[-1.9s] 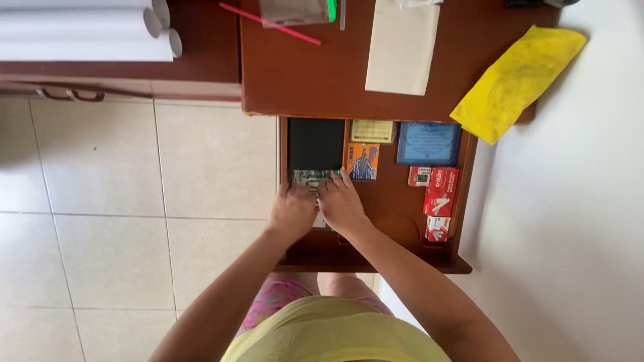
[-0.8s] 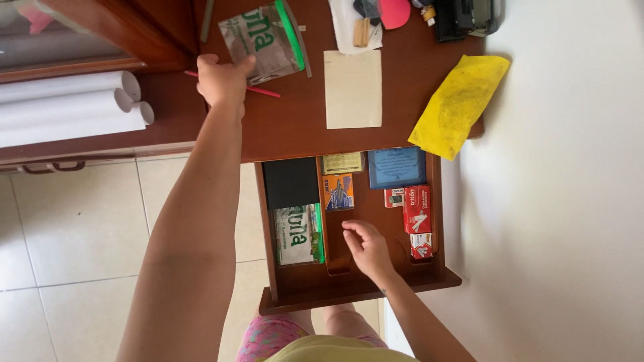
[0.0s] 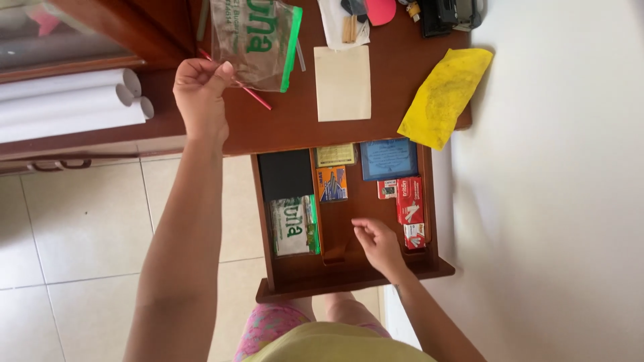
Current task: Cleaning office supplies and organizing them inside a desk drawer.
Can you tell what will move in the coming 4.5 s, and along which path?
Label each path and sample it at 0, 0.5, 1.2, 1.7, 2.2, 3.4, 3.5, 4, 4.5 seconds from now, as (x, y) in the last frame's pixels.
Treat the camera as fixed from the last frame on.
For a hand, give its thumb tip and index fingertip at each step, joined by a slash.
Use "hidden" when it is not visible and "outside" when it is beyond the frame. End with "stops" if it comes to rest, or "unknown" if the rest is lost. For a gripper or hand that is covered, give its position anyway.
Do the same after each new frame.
clear zip bag with green seal: (256, 44) (309, 194) (285, 229) (290, 225) (288, 223) (290, 227) (290, 231) stops
left hand: (225, 62)/(211, 67) (279, 216)/(264, 207) (287, 255)/(267, 224) (284, 249)/(272, 211) (271, 233)/(267, 204) (300, 246)/(306, 227) (301, 254)/(307, 239) (294, 262)/(302, 256) (292, 137)/(271, 108)
right hand: (357, 231)/(354, 224) (325, 221)/(331, 190) (301, 249)/(300, 222) (311, 246)/(305, 223) (312, 228)/(313, 212) (348, 243)/(345, 232) (350, 235)/(350, 225) (359, 131)/(367, 114) (400, 56)/(412, 42)

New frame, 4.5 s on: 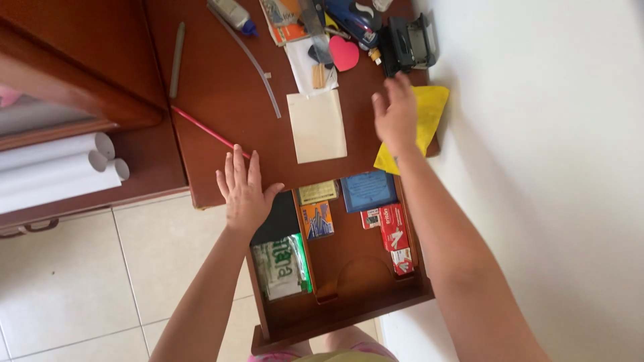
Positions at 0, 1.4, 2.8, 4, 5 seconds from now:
black hole punch: (392, 48) (306, 236) (352, 246) (347, 266) (338, 241)
yellow cleaning cloth: (423, 123) (414, 148) outside outside outside
left hand: (279, 182)/(255, 155) (289, 247)/(331, 234) outside/(420, 351) outside/(396, 329) outside
right hand: (377, 95)/(388, 81) (423, 130)/(426, 126) outside outside outside

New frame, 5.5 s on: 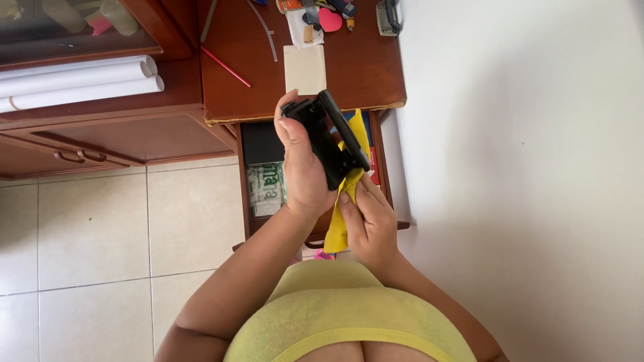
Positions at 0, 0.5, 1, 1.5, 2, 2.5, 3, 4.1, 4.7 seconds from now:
black hole punch: (326, 139) (363, 163) (355, 163) (356, 158) (341, 154) (348, 167) (351, 160) (333, 146) (333, 137)
yellow cleaning cloth: (348, 186) (369, 200) (392, 153) (385, 152) (385, 149) (392, 150) (374, 161) (369, 170) (359, 175)
left hand: (283, 118)/(300, 93) (257, 133)/(308, 114) (328, 154)/(348, 126) (331, 153)/(348, 129) (317, 144)/(334, 121) (324, 152)/(339, 131) (298, 133)/(337, 126) (315, 124)/(346, 123) (318, 126)/(309, 113)
right hand: (345, 194)/(341, 175) (379, 186)/(380, 164) (320, 215)/(349, 167) (324, 210)/(346, 169) (362, 196)/(379, 186) (367, 182)/(358, 175) (335, 207)/(342, 183) (351, 197)/(346, 189) (352, 196)/(349, 191)

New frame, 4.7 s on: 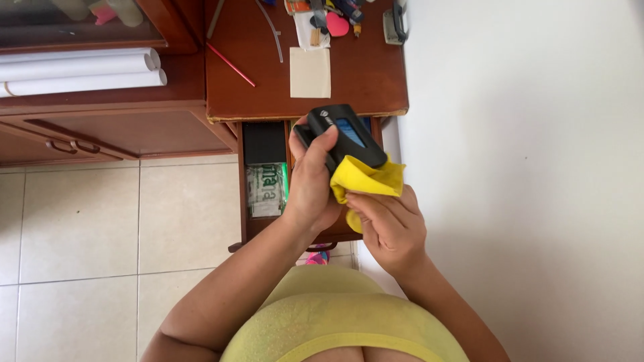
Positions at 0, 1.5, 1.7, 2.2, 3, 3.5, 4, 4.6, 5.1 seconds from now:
black hole punch: (341, 141) (328, 193) (334, 186) (343, 179) (346, 181) (341, 198) (346, 205) (355, 216) (323, 179)
yellow cleaning cloth: (366, 181) (381, 171) (383, 166) (376, 165) (374, 185) (398, 162) (408, 187) (387, 180) (371, 191)
left hand: (328, 129)/(318, 115) (326, 152)/(351, 142) (323, 151)/(349, 144) (338, 152)/(359, 143) (343, 159)/(359, 143) (341, 179)/(365, 158) (325, 231)/(351, 169) (334, 241)/(369, 187) (256, 160)/(309, 132)
right hand: (358, 202)/(355, 197) (363, 210)/(361, 209) (358, 191)/(355, 184) (331, 230)/(353, 194) (366, 223)/(362, 211) (377, 192)/(379, 181) (419, 189)/(415, 186) (410, 207)/(402, 193) (372, 203)/(371, 194)

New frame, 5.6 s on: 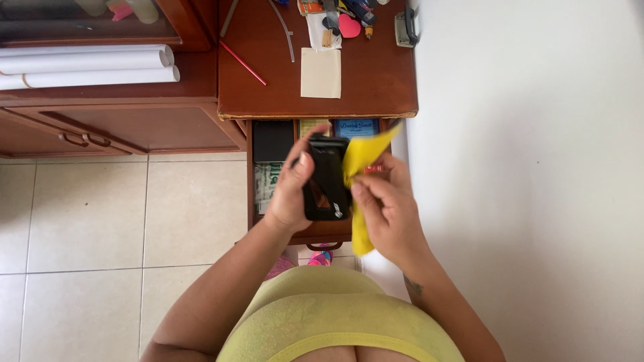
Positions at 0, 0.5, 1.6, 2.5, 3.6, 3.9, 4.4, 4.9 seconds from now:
black hole punch: (327, 178) (318, 171) (346, 176) (354, 175) (348, 150) (339, 151) (334, 139) (334, 144)
yellow cleaning cloth: (362, 174) (396, 208) (384, 214) (379, 218) (368, 196) (382, 204) (358, 197) (379, 196)
left hand: (302, 155)/(328, 130) (278, 135)/(328, 118) (330, 136)/(338, 121) (346, 179)/(344, 128) (350, 145)/(354, 114) (337, 158)/(346, 130) (329, 148)/(326, 129) (327, 147)/(322, 131)
right hand: (359, 186)/(356, 176) (419, 195)/(425, 160) (371, 173)/(376, 163) (369, 182)/(369, 147) (368, 152)/(365, 135) (368, 168)/(366, 149) (341, 174)/(359, 169) (364, 167)/(381, 162)

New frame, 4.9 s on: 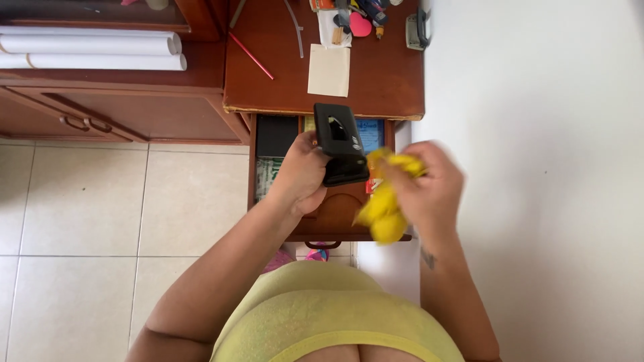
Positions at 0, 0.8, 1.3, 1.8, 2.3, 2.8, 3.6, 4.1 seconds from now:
black hole punch: (340, 143) (344, 148) (364, 173) (298, 174) (278, 231) (280, 227) (272, 193) (272, 193)
yellow cleaning cloth: (387, 197) (392, 211) (385, 212) (381, 213) (381, 248) (380, 275) (359, 250) (338, 195)
wooden desk drawer: (325, 179) (325, 179) (325, 179) (325, 179) (325, 179) (325, 179) (325, 166) (330, 142)
left hand: (335, 146)/(329, 128) (341, 153)/(345, 137) (353, 167)/(358, 118) (294, 170)/(300, 150) (281, 225)/(285, 219) (278, 228)/(274, 228) (248, 208)/(246, 203) (259, 153)/(239, 144)
right hand: (373, 167)/(391, 163) (399, 165)/(399, 155) (398, 162)/(406, 159) (384, 184)/(380, 177) (384, 220)/(382, 220) (366, 242)/(367, 242) (359, 216)/(358, 222) (335, 163)/(337, 158)

